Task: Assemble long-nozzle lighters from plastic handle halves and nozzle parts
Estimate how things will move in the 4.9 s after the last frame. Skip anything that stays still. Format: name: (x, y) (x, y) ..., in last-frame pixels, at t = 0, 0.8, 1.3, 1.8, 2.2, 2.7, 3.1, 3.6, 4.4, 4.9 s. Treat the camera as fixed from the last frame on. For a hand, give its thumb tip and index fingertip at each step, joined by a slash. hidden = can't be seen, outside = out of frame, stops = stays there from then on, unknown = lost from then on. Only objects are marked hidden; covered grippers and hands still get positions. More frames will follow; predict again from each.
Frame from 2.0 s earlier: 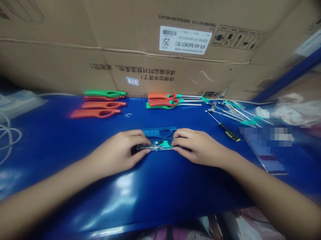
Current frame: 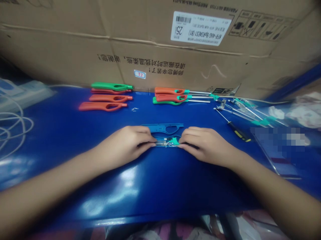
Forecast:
blue handle half (cover): (164, 129) (164, 129) (164, 129) (164, 129) (164, 129) (164, 129) (164, 129) (164, 127) (168, 134) (167, 139)
left hand: (155, 144)/(158, 145) (156, 147)/(160, 147) (154, 147)/(161, 146) (155, 147)/(162, 146) (156, 146)/(160, 148) (156, 145)/(160, 144) (157, 146)/(163, 140) (142, 138)/(158, 130) (159, 134)/(163, 129) (161, 146)/(165, 133)
right hand: (180, 147)/(181, 147) (184, 145)/(183, 146) (188, 144)/(184, 147) (184, 143)/(184, 146) (180, 144)/(180, 143) (181, 159)/(166, 144) (189, 136)/(182, 135) (199, 132)/(179, 128) (183, 139)/(178, 123) (181, 145)/(179, 134)

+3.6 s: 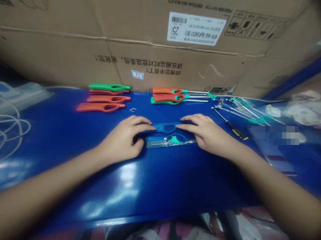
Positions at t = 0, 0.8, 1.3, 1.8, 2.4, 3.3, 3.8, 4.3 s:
blue handle half (cover): (162, 127) (166, 133) (165, 138) (165, 140) (166, 140) (167, 139) (166, 142) (167, 151)
blue handle half (base): (166, 142) (166, 142) (165, 146) hidden hidden (167, 142) (166, 146) (167, 155)
left hand: (140, 138)/(156, 130) (157, 134)/(161, 129) (159, 146)/(163, 133) (159, 149)/(163, 137) (157, 148)/(163, 137) (158, 146)/(162, 141) (163, 147)/(167, 140) (163, 159)/(169, 153)
right hand: (197, 131)/(177, 128) (181, 138)/(176, 122) (179, 145)/(177, 134) (179, 146)/(176, 137) (180, 144)/(174, 135) (180, 141)/(179, 137) (178, 147)/(172, 138) (177, 154)/(172, 149)

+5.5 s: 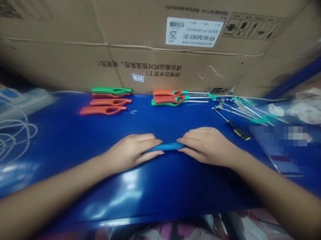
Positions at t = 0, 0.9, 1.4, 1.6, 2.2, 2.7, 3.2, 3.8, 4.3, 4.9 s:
black and yellow screwdriver: (234, 127) (229, 125) (227, 125) (216, 122) (185, 128) (180, 133) (180, 134) (179, 134) (179, 134) (172, 135)
left hand: (160, 155)/(165, 147) (160, 148)/(163, 137) (160, 149)/(161, 138) (159, 148)/(161, 138) (134, 114)/(133, 113) (133, 113)/(131, 114) (132, 115)/(132, 115) (132, 113)/(131, 112) (138, 116)/(134, 117) (147, 121)/(145, 118)
right hand: (180, 151)/(177, 144) (195, 129)/(194, 121) (234, 131)/(233, 131) (220, 128)/(220, 127) (191, 131)/(188, 128) (187, 138)/(183, 133) (188, 139)/(183, 134) (187, 139)/(182, 133) (187, 140)/(181, 134) (182, 142)/(179, 139)

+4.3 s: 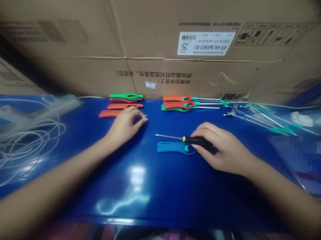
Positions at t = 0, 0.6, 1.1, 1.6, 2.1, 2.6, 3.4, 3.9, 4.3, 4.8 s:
black and yellow screwdriver: (189, 139) (185, 141) (186, 140) (189, 136) (200, 125) (200, 133) (203, 135) (198, 138) (191, 135) (201, 129)
small silver screw: hidden (154, 131) (157, 129) (158, 136) (165, 130) (167, 144) (169, 148) (170, 158) (160, 156) (171, 152)
left hand: (149, 120)/(146, 120) (158, 126)/(155, 122) (157, 126)/(155, 124) (157, 127)/(160, 123) (168, 147)/(172, 140) (171, 149)/(172, 147) (172, 151)/(173, 152) (173, 161)/(176, 162) (174, 165)/(174, 151) (171, 160)/(176, 145)
right hand: (196, 146)/(191, 140) (191, 148)/(188, 145) (191, 146)/(189, 143) (197, 138)/(192, 135) (211, 120)/(210, 119) (209, 119)/(207, 125) (211, 122)/(212, 127) (204, 141)/(209, 117) (184, 148)/(186, 111) (193, 136)/(212, 103)

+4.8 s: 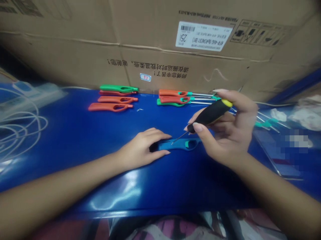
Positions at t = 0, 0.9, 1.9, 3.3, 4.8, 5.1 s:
black and yellow screwdriver: (202, 120) (198, 123) (190, 130) (183, 129) (182, 133) (183, 133)
small silver screw: (172, 143) (166, 145) (164, 149) (162, 151) hidden hidden
left hand: (168, 153)/(173, 138) (167, 156)/(174, 139) (168, 157)/(176, 145) (169, 157)/(175, 146) stops
right hand: (193, 127)/(214, 94) (190, 128)/(211, 98) (183, 140)/(202, 110) (179, 139)/(185, 107) (180, 129)/(172, 107) (180, 133)/(174, 104)

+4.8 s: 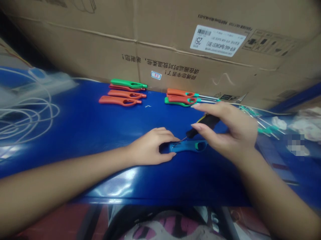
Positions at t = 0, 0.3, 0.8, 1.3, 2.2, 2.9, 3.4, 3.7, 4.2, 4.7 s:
right hand: (195, 124)/(191, 104) (194, 129)/(194, 101) (205, 126)/(194, 102) (195, 133)/(188, 110) (199, 130)/(189, 108) (196, 132)/(189, 111) (201, 130)/(191, 111) (195, 135)/(190, 117) (204, 125)/(192, 108) (194, 131)/(190, 110)

